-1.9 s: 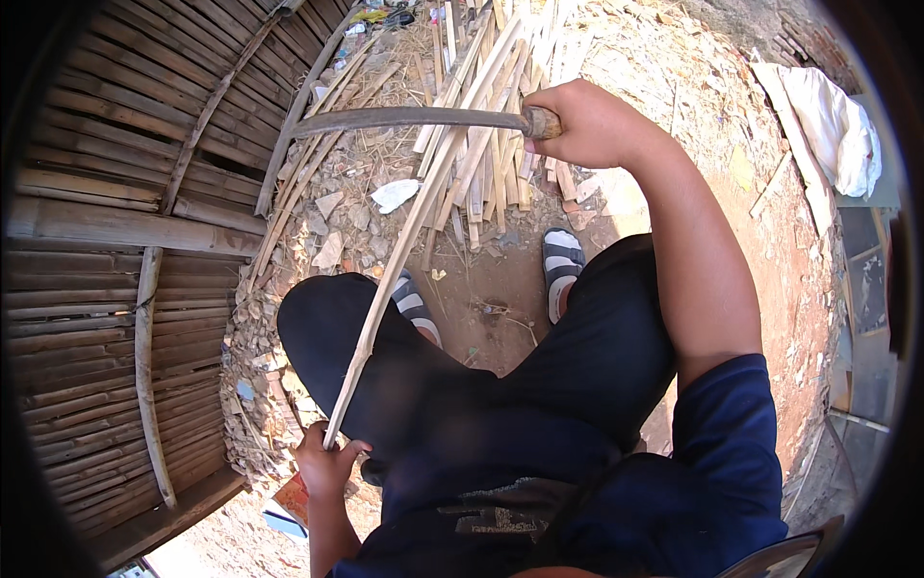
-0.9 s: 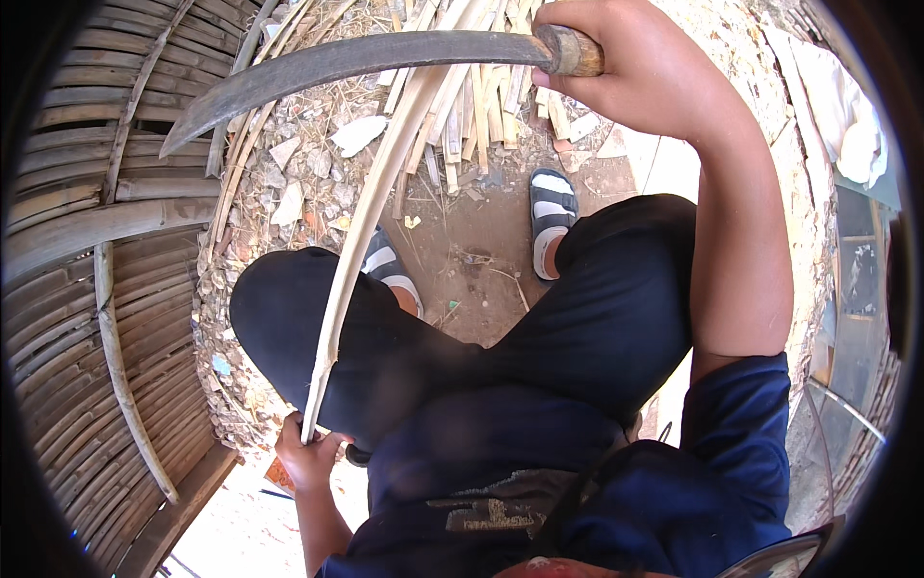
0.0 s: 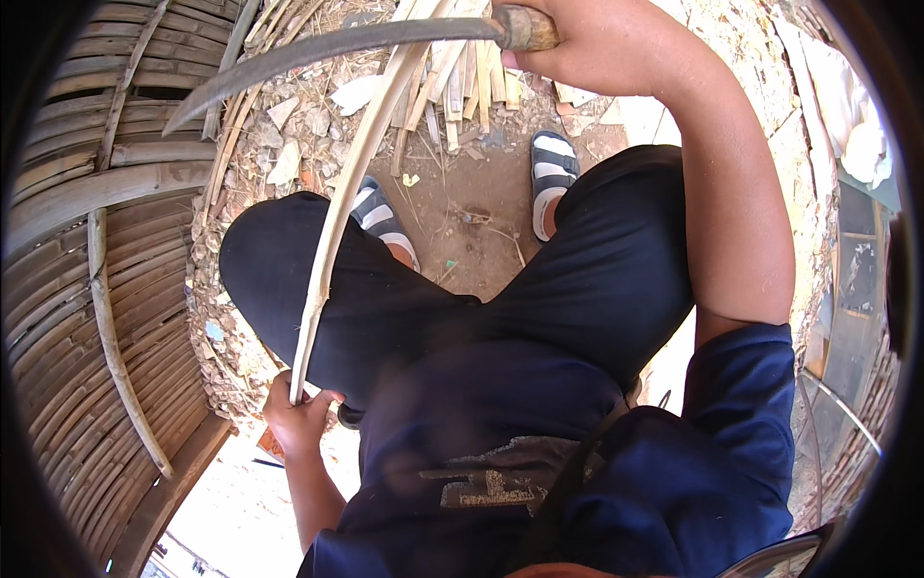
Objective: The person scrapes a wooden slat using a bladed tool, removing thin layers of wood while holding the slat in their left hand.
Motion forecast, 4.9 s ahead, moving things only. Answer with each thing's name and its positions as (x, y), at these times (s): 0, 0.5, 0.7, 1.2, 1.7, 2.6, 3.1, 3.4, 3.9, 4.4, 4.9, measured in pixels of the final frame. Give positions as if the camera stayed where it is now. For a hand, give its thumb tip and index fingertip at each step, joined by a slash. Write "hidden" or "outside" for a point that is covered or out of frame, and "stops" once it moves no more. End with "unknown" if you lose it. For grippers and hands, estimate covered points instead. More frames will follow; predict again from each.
machete with wooden handle: (361, 36) (359, 108) outside outside outside (385, 21) (360, 191) outside outside (390, 37) (371, 146)
long pale bamboo slat: (351, 176) (350, 182) (356, 166) (383, 133) (381, 135) (378, 133) (377, 141) (371, 138) (370, 136) (365, 133) (372, 136)
right hand: (543, 46)/(542, 35) (529, 72)/(525, 55) (547, 28)/(547, 14) (536, 36)/(541, 19) (542, 26)/(549, 6) (532, 64)/(537, 36) (503, 137)/(499, 101) (539, 25)/outside (549, 33)/(544, 1) (536, 72)/(529, 38) (523, 104)/(508, 69)

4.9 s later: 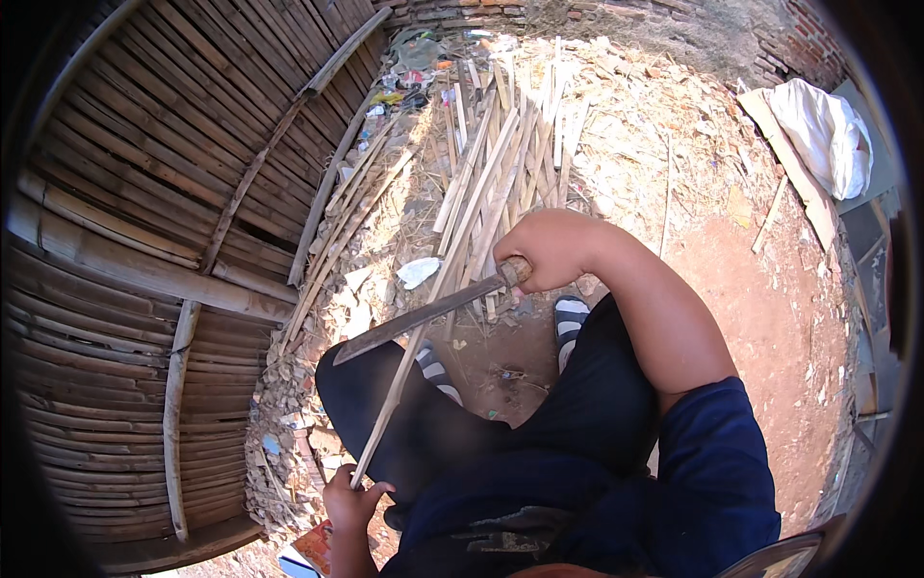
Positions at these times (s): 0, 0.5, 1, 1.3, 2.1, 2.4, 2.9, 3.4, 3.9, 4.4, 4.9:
machete with wooden handle: (430, 311) (428, 330) (432, 257) (482, 142) (442, 196) (435, 254) (432, 325) (431, 273) (443, 190) (470, 144) (470, 147)
right hand: (521, 280)/(512, 257) (517, 295)/(506, 271) (524, 266)/(518, 237) (540, 207)/(545, 187) (529, 238)/(527, 214) (528, 260)/(517, 234) (521, 289)/(512, 263) (523, 270)/(517, 248) (528, 235)/(527, 210) (537, 210)/(540, 188) (539, 214)/(539, 194)

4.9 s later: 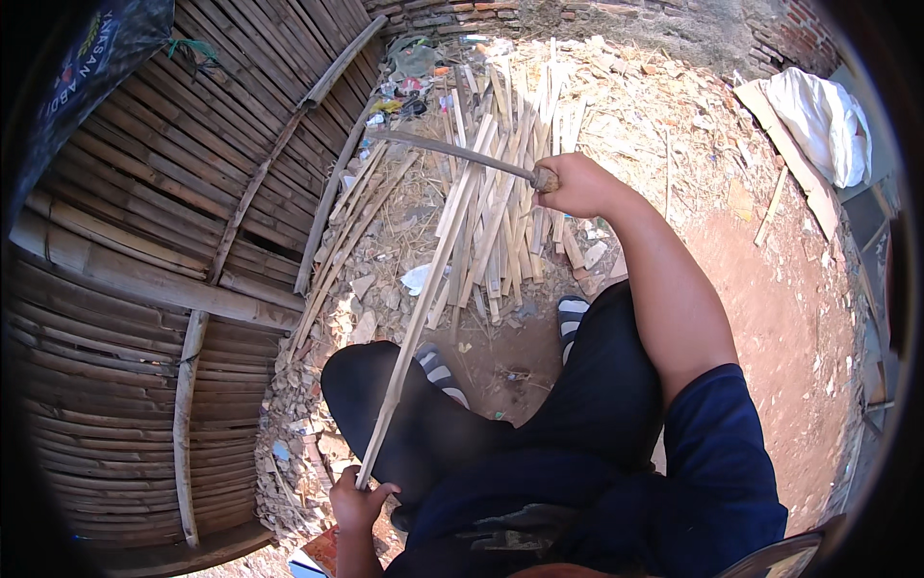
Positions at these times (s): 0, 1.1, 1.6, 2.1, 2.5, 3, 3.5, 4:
machete with wooden handle: (465, 153) (437, 229) (431, 341) (429, 313) (462, 148) (424, 223) (424, 319) (424, 359)
right hand: (535, 216)/(536, 196) (529, 252)/(520, 229) (516, 295)/(504, 269) (517, 288)/(509, 267) (533, 209)/(535, 189) (510, 255)/(505, 234) (509, 289)/(498, 267) (504, 320)/(490, 293)

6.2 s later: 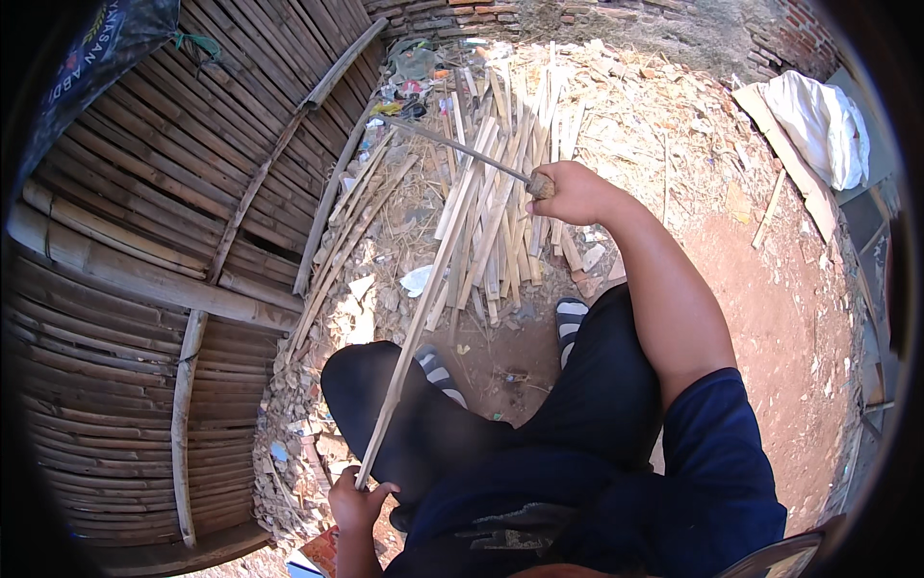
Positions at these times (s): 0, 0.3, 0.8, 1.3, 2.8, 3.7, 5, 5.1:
machete with wooden handle: (474, 153) (427, 353) (426, 294) (445, 187) (442, 216) (420, 258) (421, 325) (422, 347)
right hand: (528, 220)/(531, 200) (507, 313)/(501, 289) (513, 288)/(505, 265) (525, 239)/(523, 212) (534, 250)/(529, 226) (508, 270)/(504, 246) (502, 303)/(496, 280) (501, 309)/(493, 287)

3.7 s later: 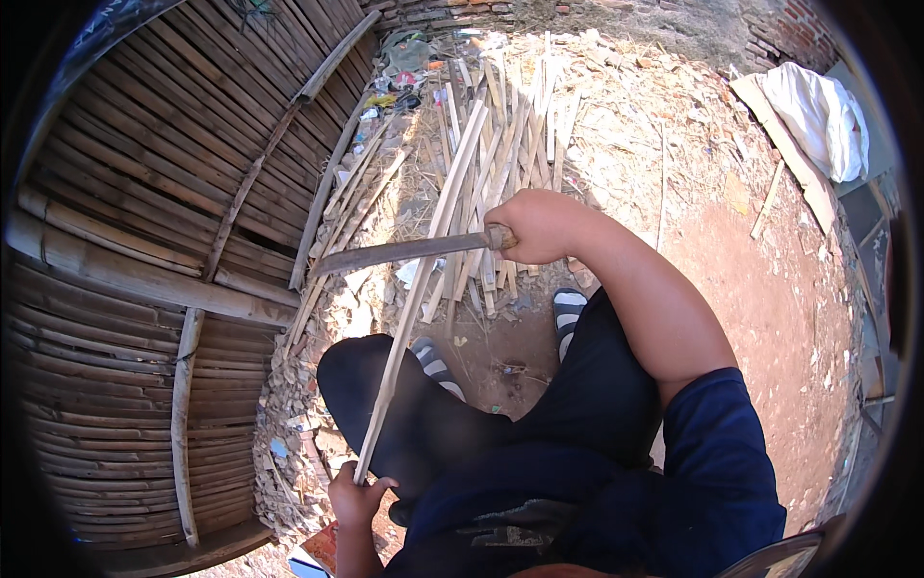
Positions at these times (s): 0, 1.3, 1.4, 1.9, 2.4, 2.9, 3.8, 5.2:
machete with wooden handle: (416, 249) (417, 318) (419, 340) (415, 305) (428, 207) (455, 147) (423, 326) (425, 212)
right hand: (505, 260)/(501, 235) (500, 294)/(493, 270) (499, 300)/(490, 278) (504, 288)/(498, 263) (519, 240)/(517, 216) (522, 210)/(525, 190) (506, 290)/(498, 265) (518, 223)/(516, 207)

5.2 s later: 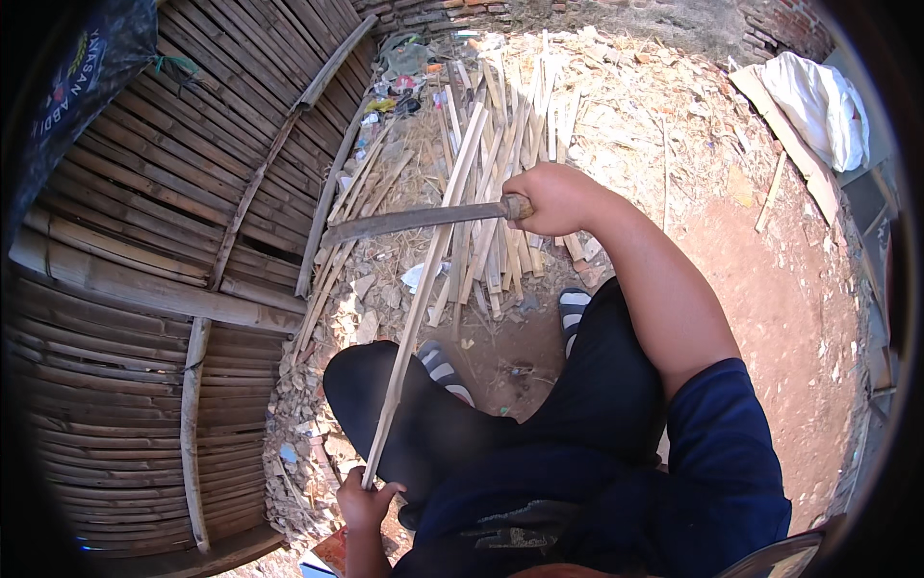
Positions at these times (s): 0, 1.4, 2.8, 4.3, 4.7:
machete with wooden handle: (427, 217) (472, 131) (429, 207) (419, 267) (429, 270)
right hand: (520, 225)/(518, 209) (525, 196)/(533, 178) (513, 245)/(508, 225) (509, 264)/(501, 239) (517, 269)/(510, 245)

